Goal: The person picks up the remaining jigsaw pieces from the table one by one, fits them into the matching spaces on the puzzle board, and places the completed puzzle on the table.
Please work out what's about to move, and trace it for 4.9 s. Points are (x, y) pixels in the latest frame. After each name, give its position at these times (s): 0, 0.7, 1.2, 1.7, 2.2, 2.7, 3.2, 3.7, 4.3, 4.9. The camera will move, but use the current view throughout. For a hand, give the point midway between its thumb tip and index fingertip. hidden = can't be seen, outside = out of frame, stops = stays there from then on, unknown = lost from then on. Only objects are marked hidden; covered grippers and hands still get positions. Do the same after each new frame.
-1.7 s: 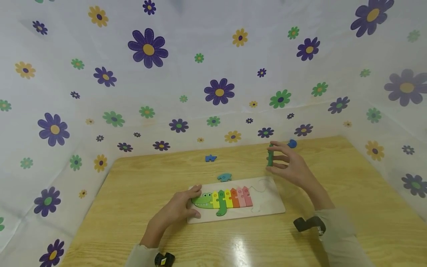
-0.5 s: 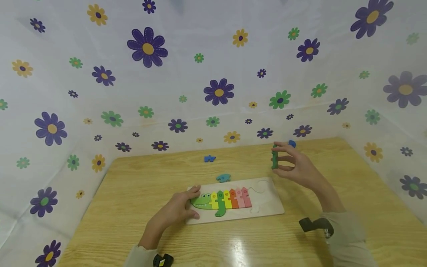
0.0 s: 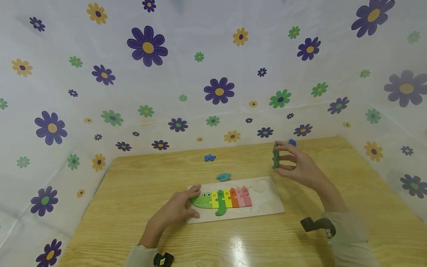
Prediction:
dark green crocodile leg puzzle piece: (276, 158) (279, 163) (280, 166) (280, 169) (280, 172) (280, 174) (278, 175) (277, 176) (275, 179) (274, 179)
right hand: (273, 160) (275, 165) (276, 168) (276, 171) (276, 174) (276, 173) (275, 176) (274, 179) (272, 182) (271, 182)

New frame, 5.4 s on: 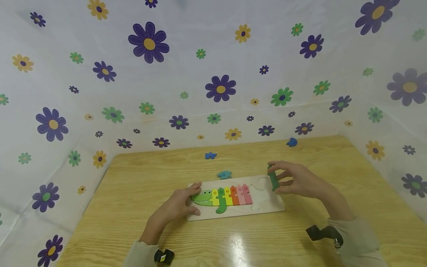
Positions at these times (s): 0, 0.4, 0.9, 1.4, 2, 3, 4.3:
dark green crocodile leg puzzle piece: (274, 179) (272, 180) (270, 181) (268, 183) (266, 184) (265, 186) (263, 190)
right hand: (270, 181) (269, 182) (267, 183) (265, 184) (263, 186) (261, 187) (260, 191)

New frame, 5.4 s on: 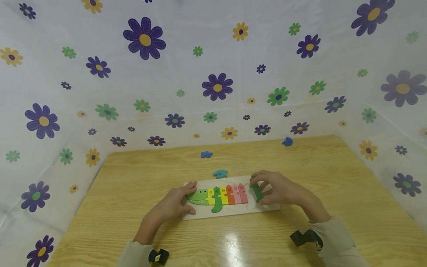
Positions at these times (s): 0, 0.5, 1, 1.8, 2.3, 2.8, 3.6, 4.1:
dark green crocodile leg puzzle piece: (257, 191) (255, 191) (252, 194) (251, 194) stops
right hand: (254, 192) (252, 192) (250, 194) (248, 196) (248, 197) stops

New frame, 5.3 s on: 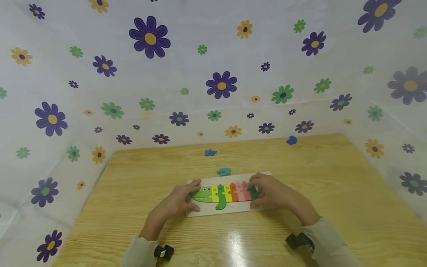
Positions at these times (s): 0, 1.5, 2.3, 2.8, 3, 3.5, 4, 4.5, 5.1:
right hand: (249, 197) (237, 162) (227, 156) (221, 158) (220, 158) (218, 155) (215, 154) (210, 154) (208, 158)

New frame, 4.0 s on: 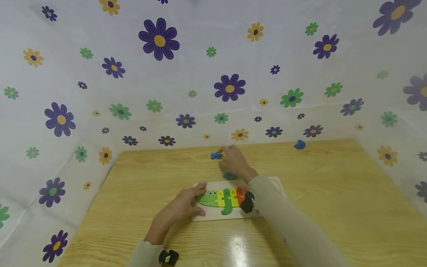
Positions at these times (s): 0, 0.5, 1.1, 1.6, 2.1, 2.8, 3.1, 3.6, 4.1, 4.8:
small blue puzzle piece: (216, 156) (216, 156) (216, 160) (218, 164) (220, 165) (223, 163) (226, 164) (230, 163) (233, 163) (242, 164)
right hand: (221, 157) (217, 156) (214, 161) (217, 164) (220, 165) (223, 164) (225, 165) (229, 164) (231, 164) (240, 165)

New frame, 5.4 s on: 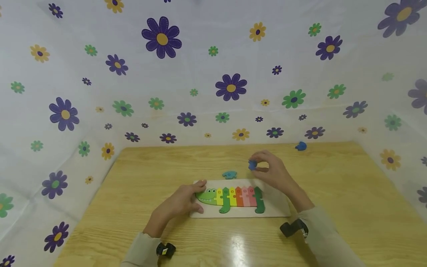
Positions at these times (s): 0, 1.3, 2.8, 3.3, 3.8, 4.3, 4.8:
small blue puzzle piece: (252, 165) (280, 172) (286, 177) (287, 177) (285, 179) (284, 180) (282, 182)
right hand: (251, 166) (277, 173) (285, 178) (286, 179) (284, 180) (283, 181) (281, 183)

